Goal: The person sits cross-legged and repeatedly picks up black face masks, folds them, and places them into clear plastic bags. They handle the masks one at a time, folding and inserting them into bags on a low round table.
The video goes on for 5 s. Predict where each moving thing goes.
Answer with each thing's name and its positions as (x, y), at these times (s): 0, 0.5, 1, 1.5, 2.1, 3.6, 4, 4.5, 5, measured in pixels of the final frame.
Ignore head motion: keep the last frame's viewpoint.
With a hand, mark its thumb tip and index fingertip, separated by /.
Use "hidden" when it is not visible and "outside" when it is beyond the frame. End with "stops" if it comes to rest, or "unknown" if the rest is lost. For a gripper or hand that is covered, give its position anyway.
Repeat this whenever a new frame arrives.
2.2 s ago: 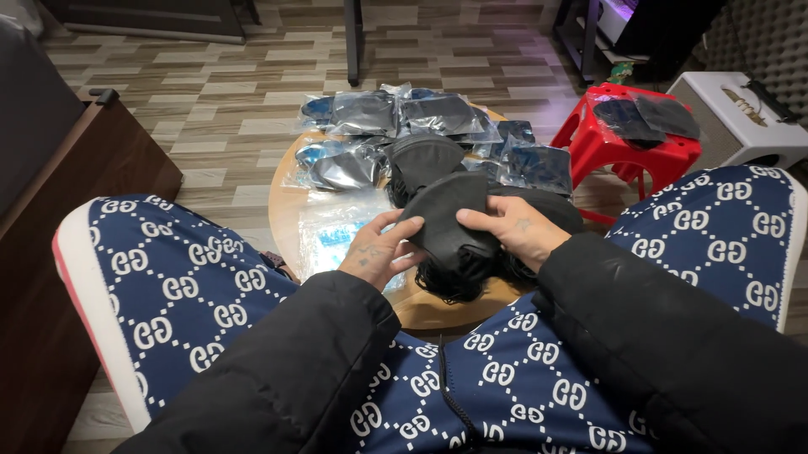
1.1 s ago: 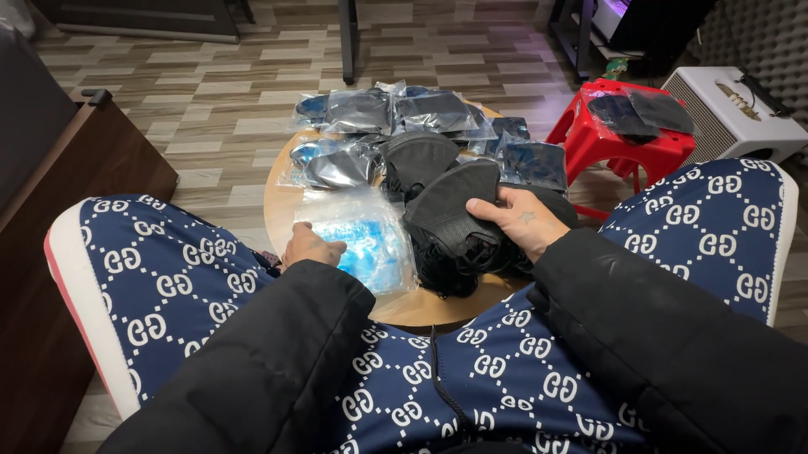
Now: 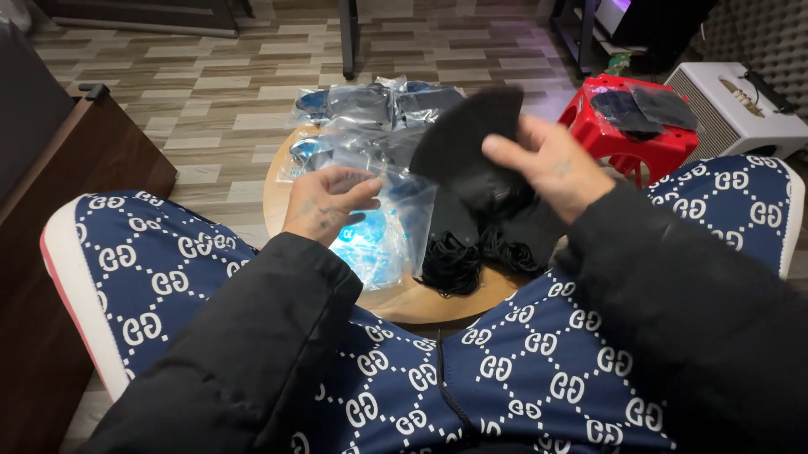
stack of black face masks: (467, 149) (460, 144) (458, 156) (451, 194) (439, 225) (415, 185) (413, 192) (406, 185) (407, 186)
clear plastic bag: (385, 208) (404, 218) (425, 225) (425, 224) (427, 224) (415, 183) (420, 190) (409, 183) (409, 182)
left hand: (387, 184)/(371, 178) (413, 208)/(399, 194) (430, 214)/(416, 191) (426, 200)/(413, 184) (445, 206)/(439, 168) (410, 185)/(396, 190) (401, 191)/(391, 199) (400, 185)/(387, 194) (401, 185)/(389, 194)
right hand: (474, 139)/(476, 131) (463, 134)/(461, 119) (462, 149)/(453, 135) (453, 188)/(446, 171) (451, 207)/(435, 200) (462, 158)/(477, 162) (489, 174)/(481, 173) (455, 164)/(449, 171) (464, 174)/(460, 169)

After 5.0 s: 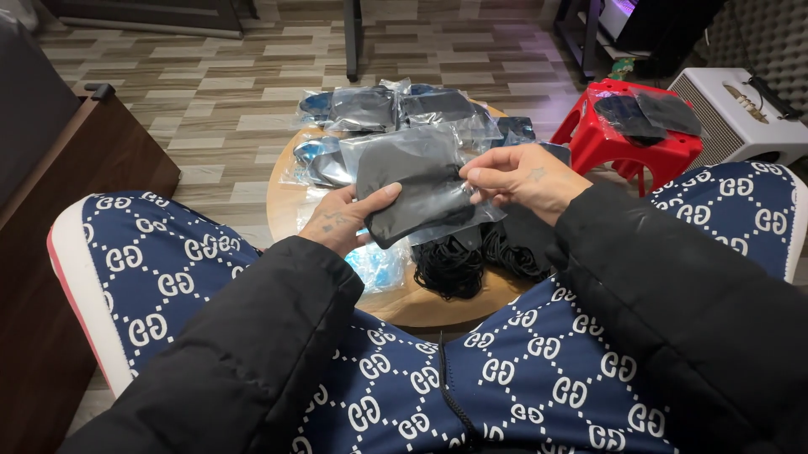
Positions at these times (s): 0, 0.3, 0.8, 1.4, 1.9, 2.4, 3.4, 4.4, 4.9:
stack of black face masks: (412, 188) (397, 175) (436, 165) (484, 122) hidden hidden hidden hidden hidden
clear plastic bag: (417, 185) (397, 171) (430, 156) (479, 113) hidden hidden hidden hidden hidden
left hand: (406, 187)/(393, 196) (391, 173)/(380, 180) (410, 161)/(414, 169) (462, 188)/(453, 178) (398, 195)/(397, 194) (400, 200)/(399, 201) (396, 207)/(395, 208) (384, 218)/(380, 218) (389, 231)/(387, 232)
right hand: (468, 176)/(464, 171) (492, 165)/(491, 164) (461, 200)/(467, 199) (514, 155)/(524, 145) outside/(793, 80) outside/(792, 133) (773, 186)/(751, 181) unknown

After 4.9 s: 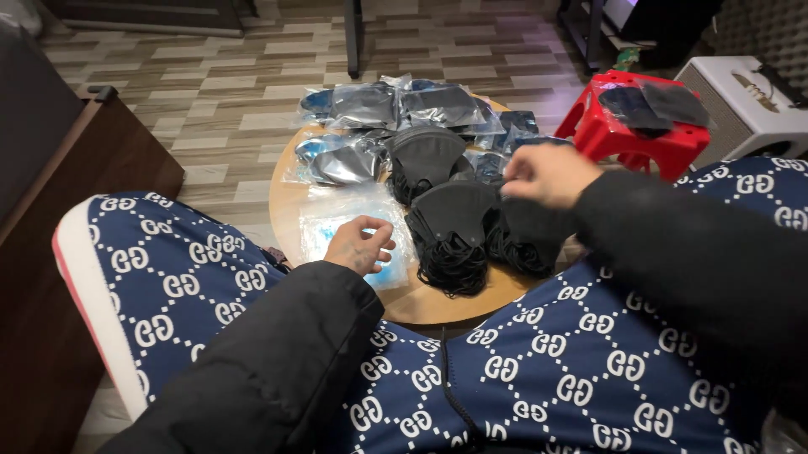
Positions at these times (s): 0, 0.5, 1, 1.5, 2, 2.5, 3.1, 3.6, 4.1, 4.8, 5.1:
black face mask: (452, 216) (452, 216) (456, 202) (416, 220) (390, 229) (385, 223) (384, 212) hidden hidden hidden hidden
black face mask: hidden hidden hidden (449, 200) (449, 200) (451, 204) (426, 226) (431, 226) (431, 227) (394, 230) (394, 231)
left hand: (391, 228)/(389, 228) (391, 233)/(391, 231) (399, 229)/(396, 227) (418, 209)/(410, 218) (390, 219)/(380, 222) (387, 209)/(378, 217) (421, 206)/(415, 220) (408, 191)/(407, 216) (383, 183)/(408, 182) (388, 211)/(380, 221) (389, 212)/(380, 221)
right hand: (503, 187)/(510, 173) (474, 213)/(480, 180) (488, 177)/(489, 171) (454, 209)/(447, 210) (473, 226)/(469, 215) (487, 193)/(482, 179) (452, 216)/(454, 209) (450, 208)/(447, 210) (447, 204)/(440, 218) (470, 226)/(465, 219) (470, 233)/(465, 222)

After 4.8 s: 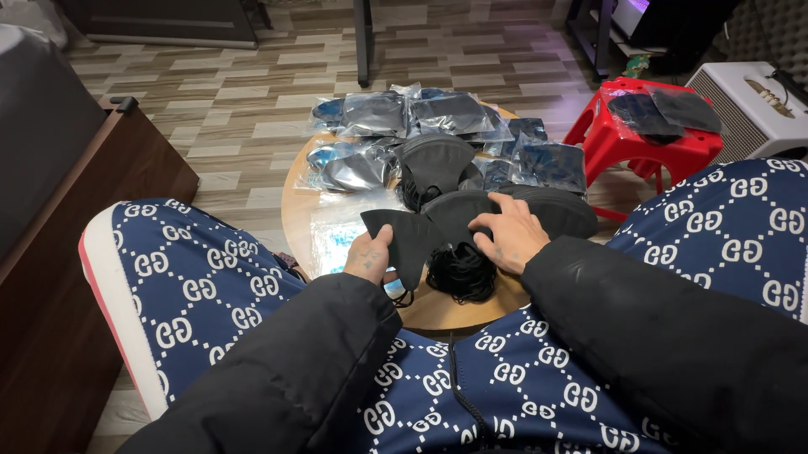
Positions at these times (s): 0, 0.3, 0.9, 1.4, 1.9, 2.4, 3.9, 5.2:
black face mask: (404, 240) (403, 240) (406, 240) (406, 241) (395, 224) hidden hidden hidden
black face mask: (456, 217) (456, 217) (456, 217) (459, 218) (451, 244) (442, 242) (408, 239) (394, 221)
black face mask: hidden hidden hidden hidden hidden hidden (455, 216) (446, 245)
left hand: (397, 220)/(389, 230) (399, 222)/(390, 230) (396, 224)/(387, 233) (399, 224)/(390, 232) (405, 214)/(399, 226) (426, 206)/(432, 228) (400, 223)/(392, 232) (405, 215)/(397, 223)
right hand: (479, 235)/(474, 228) (479, 242)/(474, 231) (479, 240)/(474, 232) (488, 215)/(486, 203) (479, 214)/(474, 205) (459, 229)/(465, 221) (471, 231)/(468, 225) (467, 218)/(461, 209)

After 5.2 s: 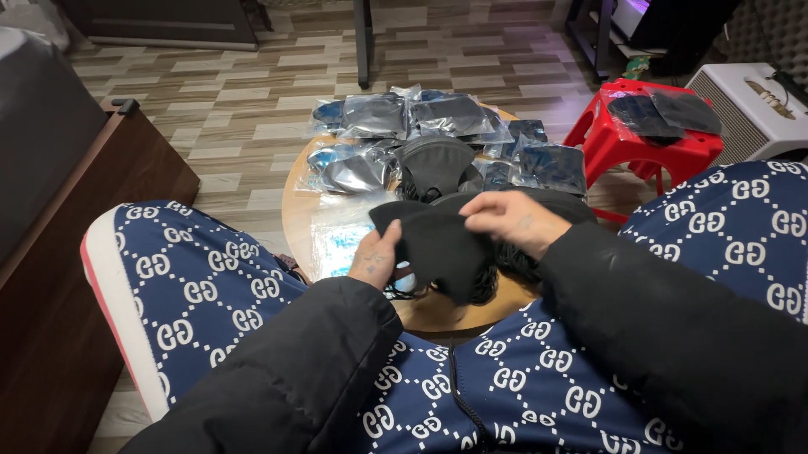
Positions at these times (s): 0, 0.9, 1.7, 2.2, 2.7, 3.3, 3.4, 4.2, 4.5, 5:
black face mask: (444, 247) (439, 243) (426, 246) (406, 244) (407, 244) hidden hidden hidden hidden hidden
black face mask: hidden hidden (454, 211) (454, 211) (459, 221) (429, 245) (430, 245) (435, 235) (435, 236) (406, 243)
left hand: (404, 217)/(396, 225) (417, 209)/(417, 229) (420, 228)/(414, 238) (401, 227)/(389, 238) (401, 228)/(391, 239) (417, 225)/(405, 231) (427, 226)/(420, 232) (387, 190)/(412, 190) (384, 192)/(411, 190) (400, 229)/(394, 239)
right hand: (466, 220)/(460, 211) (454, 222)/(455, 222) (453, 219)/(454, 228) (473, 235)/(472, 226) (489, 208)/(491, 198) (456, 226)/(452, 219) (453, 228)/(454, 222) (456, 214)/(452, 223) (451, 213)/(446, 227) (464, 222)/(463, 224)

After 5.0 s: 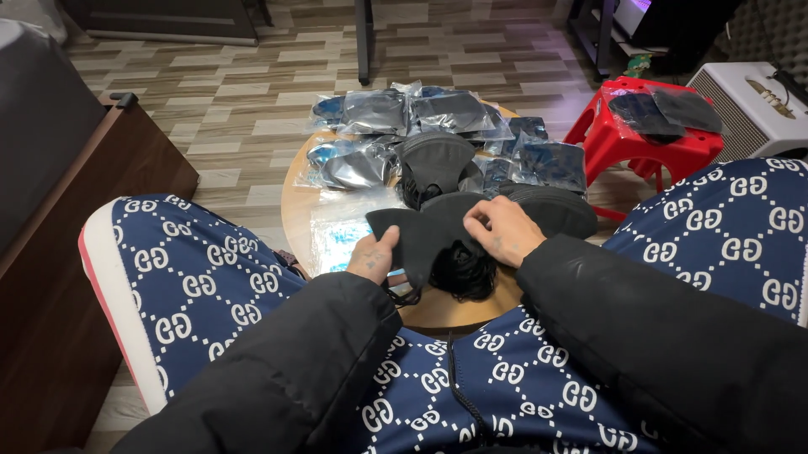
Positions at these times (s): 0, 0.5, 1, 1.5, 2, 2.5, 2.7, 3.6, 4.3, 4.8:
black face mask: (408, 240) (410, 241) (409, 241) (391, 219) hidden hidden hidden hidden hidden hidden
black face mask: (452, 216) (452, 216) (466, 216) (450, 244) (443, 235) (447, 231) (447, 231) (404, 233) (401, 233) (397, 220)
black face mask: hidden hidden hidden hidden hidden hidden hidden (456, 217) (460, 224) (449, 254)
left hand: (401, 226)/(395, 236) (406, 225)/(397, 234) (406, 225)/(397, 235) (403, 215)/(397, 227) (427, 205)/(433, 224) (407, 185)/(424, 196) (400, 190)/(420, 186) (394, 223)/(389, 230) (395, 221)/(387, 228) (402, 213)/(397, 222)
right hand: (466, 219)/(465, 221) (473, 232)/(473, 221) (491, 191)/(493, 185) (473, 217)/(466, 214) (466, 218)/(471, 217) (465, 210)/(460, 219) (462, 208)/(454, 219) (473, 233)/(471, 225) (481, 213)/(482, 200) (471, 226)/(461, 216)

